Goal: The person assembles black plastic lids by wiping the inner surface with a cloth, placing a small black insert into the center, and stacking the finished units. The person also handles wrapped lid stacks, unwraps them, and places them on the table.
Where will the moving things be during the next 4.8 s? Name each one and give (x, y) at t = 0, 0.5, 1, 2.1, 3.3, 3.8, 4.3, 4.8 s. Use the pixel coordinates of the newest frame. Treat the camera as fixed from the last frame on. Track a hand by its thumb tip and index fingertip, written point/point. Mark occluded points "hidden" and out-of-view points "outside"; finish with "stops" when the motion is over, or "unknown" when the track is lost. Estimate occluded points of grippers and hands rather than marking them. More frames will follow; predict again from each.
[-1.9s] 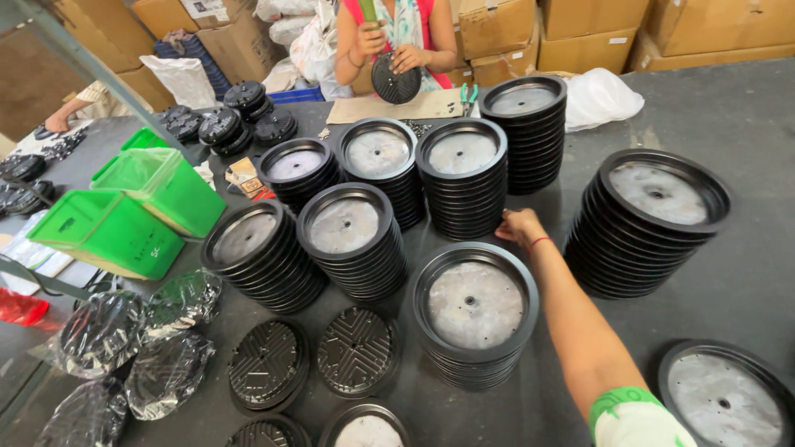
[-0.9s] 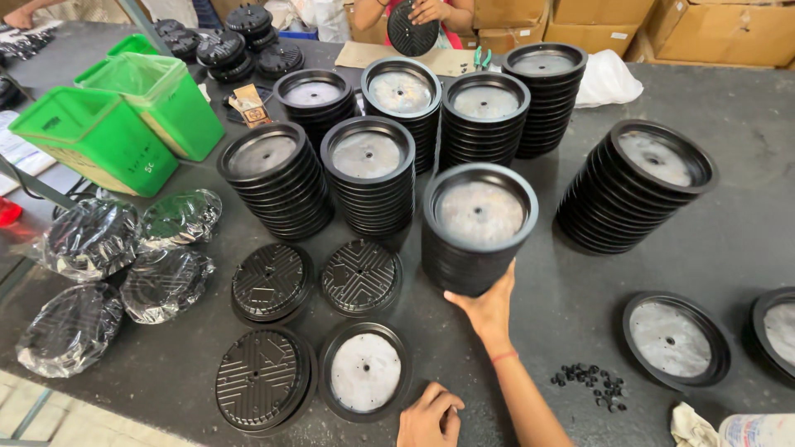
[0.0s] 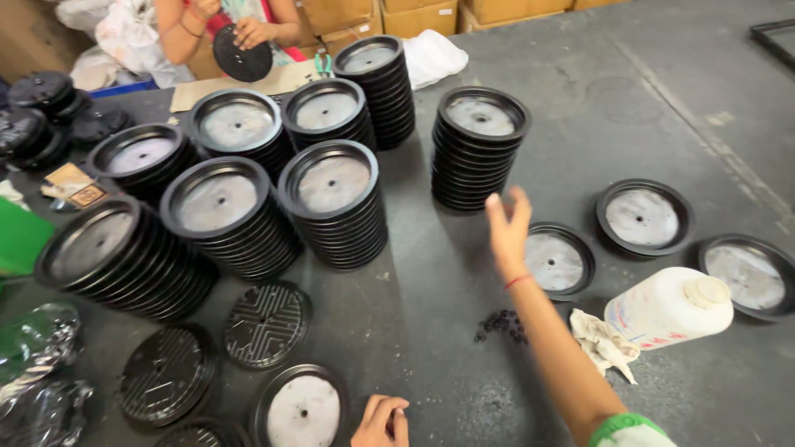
tall stack of black lids: (477, 147) (471, 143) (434, 134) (421, 122) (423, 127) (419, 130) stops
left hand: (396, 408)/(404, 404) (408, 401)/(414, 401) (407, 414)/(414, 410) (406, 413)/(409, 410) (399, 108)/(368, 125) (396, 120)/(370, 139) (416, 129)/(383, 148) (377, 373)/(344, 343)
right hand: (486, 199)/(506, 186) (513, 147)/(482, 157) (468, 144)/(452, 148) (456, 139)/(460, 143) (455, 78)/(429, 96) (441, 73)/(430, 94) (472, 64)/(464, 87) (472, 191)/(469, 184)

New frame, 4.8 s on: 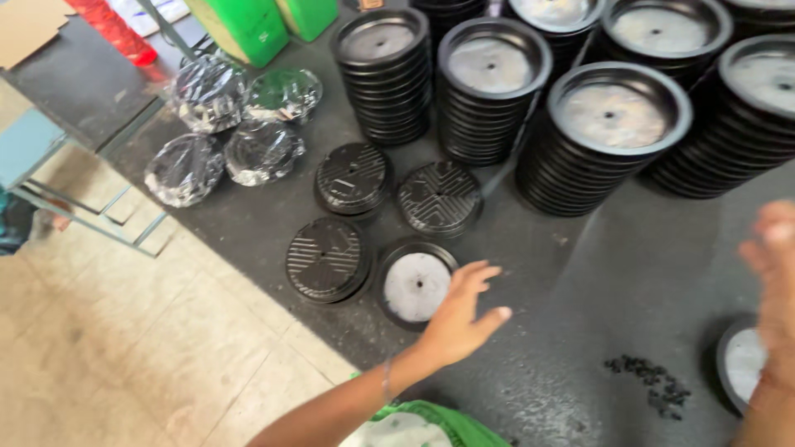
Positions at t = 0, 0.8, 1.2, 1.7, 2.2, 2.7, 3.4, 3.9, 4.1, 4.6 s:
black lid with bright metal inside: (417, 284) (417, 284) (426, 296) (484, 339) (484, 339) (484, 339) (484, 339) (489, 342) stops
white wiping cloth: outside outside outside outside outside outside outside outside outside (529, 316)
left hand: (507, 313)/(495, 267) (367, 320)/(362, 270) (362, 301)/(356, 265) (396, 315)/(399, 280) (450, 363)/(461, 332) (684, 373)/(690, 338) (615, 264)/(605, 234) (478, 383)/(480, 349) (477, 382)/(484, 349) (497, 355)/(510, 322)
right hand: (770, 237)/(771, 226) (448, 340)/(454, 319) (417, 350)/(421, 337) outside outside outside outside outside outside (537, 339)/(529, 325)

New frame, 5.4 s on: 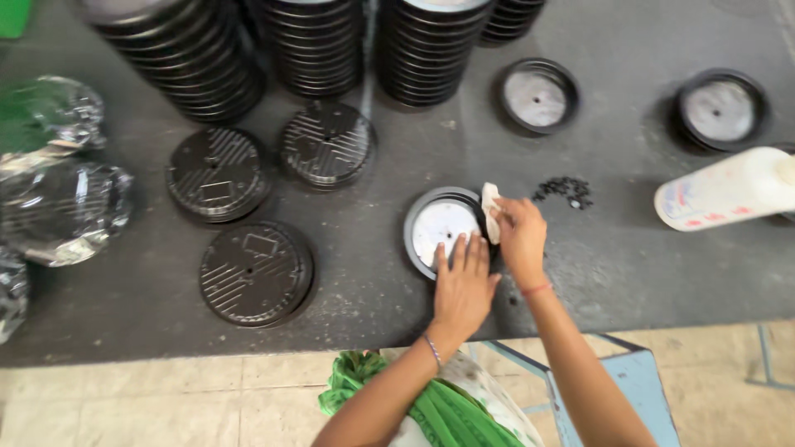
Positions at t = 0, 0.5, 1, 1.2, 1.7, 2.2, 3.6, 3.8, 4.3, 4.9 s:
black lid with bright metal inside: (447, 232) (452, 229) (456, 236) (455, 234) (457, 236) (461, 232) (437, 254) stops
white wiping cloth: (491, 211) (408, 262) (412, 258) (440, 281) (604, 232) (633, 243) stops
small black insert: hidden hidden hidden hidden hidden hidden hidden (531, 210) (444, 253) hidden
left hand: (498, 275)/(482, 240) (494, 269)/(484, 237) (415, 212)/(403, 196) (421, 217)/(419, 197) (381, 212)/(375, 192) (460, 275)/(465, 263) (380, 255)/(395, 247) stops
right hand: (493, 213)/(494, 202) (426, 265)/(423, 242) (428, 267)/(409, 266) (475, 291)/(448, 297) (620, 249)/(601, 239) (574, 233)/(571, 218) (535, 217)/(541, 208) (529, 211)/(534, 203) (450, 259)/(448, 248) (455, 247)/(455, 228)

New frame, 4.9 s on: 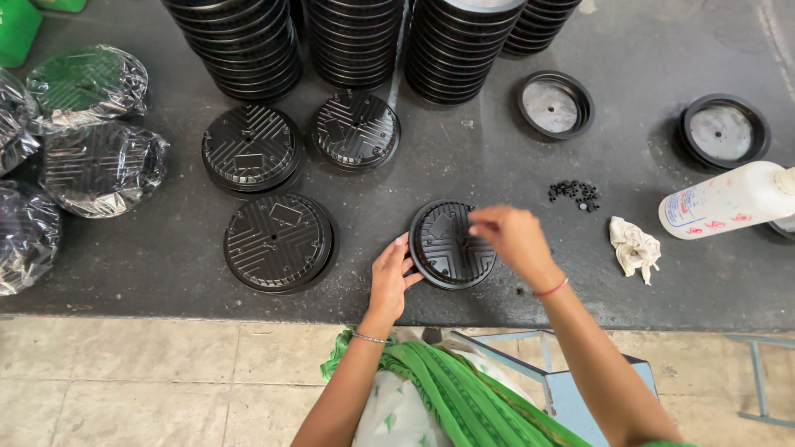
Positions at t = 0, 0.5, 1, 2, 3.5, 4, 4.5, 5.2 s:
black lid with bright metal inside: (452, 243) (451, 244) (452, 242) (563, 94) hidden hidden hidden (533, 84)
black lid with dull metal inside: (277, 241) (277, 241) (277, 241) (277, 241) (299, 226) (325, 205) (348, 217) (341, 232)
white wiping cloth: (635, 248) (635, 248) (635, 248) (635, 248) hidden hidden hidden (614, 241)
left hand: (399, 241)/(413, 234) (396, 238)/(412, 235) (411, 249)/(411, 233) (358, 278)/(343, 252) (259, 230)/(231, 230) (325, 224)/(316, 206) (364, 218)/(328, 198) (401, 256)/(394, 236)
right hand: (469, 235)/(469, 217) (461, 245)/(445, 199) (459, 241)/(454, 186) (561, 122)/(556, 119) (353, 205)/(354, 182) unknown

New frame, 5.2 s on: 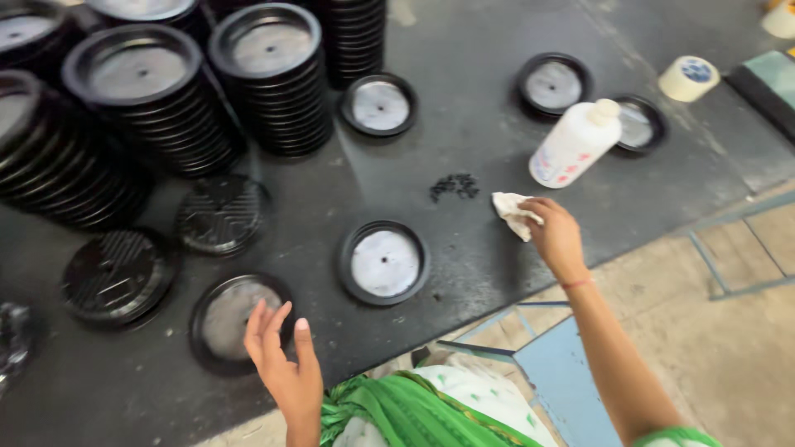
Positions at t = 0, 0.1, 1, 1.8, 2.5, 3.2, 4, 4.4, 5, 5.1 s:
white wiping cloth: (514, 212) (510, 212) (584, 106) (647, 100) (451, 212) (335, 258) (336, 284) (346, 278) (426, 228) (415, 233)
white plastic bottle: (575, 144) (575, 144) (574, 148) (577, 125) (568, 142) stops
left hand: (302, 324)/(289, 307) (316, 317)/(306, 302) (340, 309)/(335, 296) (327, 309)/(324, 297) (422, 286)/(394, 257) (432, 288)/(407, 253) (424, 291)/(405, 257) (333, 256)/(331, 244) (358, 238)/(352, 230) (357, 235)/(353, 228)
right hand: (527, 220)/(521, 206) (518, 220)/(514, 202) (597, 118)/(590, 101) (653, 109)/(646, 97) (477, 218)/(466, 207) (354, 261)/(339, 258) (359, 285)/(339, 286) (362, 282)/(340, 289) (451, 232)/(428, 231) (435, 235)/(415, 231)

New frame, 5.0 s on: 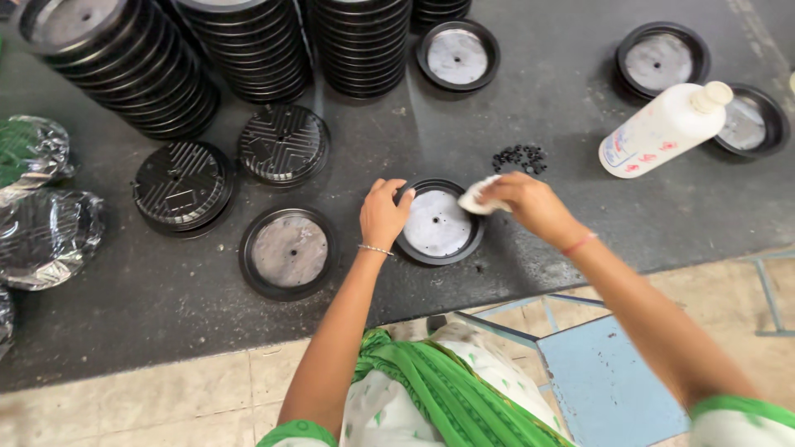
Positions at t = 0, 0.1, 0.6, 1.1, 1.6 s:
black lid with dull metal inside: (288, 252) (288, 252) (288, 252) (308, 255) (317, 260)
black lid with bright metal inside: (437, 222) (438, 222) (424, 191) (424, 175) (424, 175)
white wiping cloth: (481, 196) (467, 199) (451, 272) (398, 248) (334, 214)
left hand: (408, 193)/(403, 184) (409, 190)/(405, 182) (383, 181)/(372, 175) (360, 282)/(345, 257) (379, 276)/(361, 254)
right hand: (506, 205)/(483, 199) (488, 204)/(469, 197) (470, 278)/(454, 266) (411, 248)/(397, 238) (345, 218)/(336, 212)

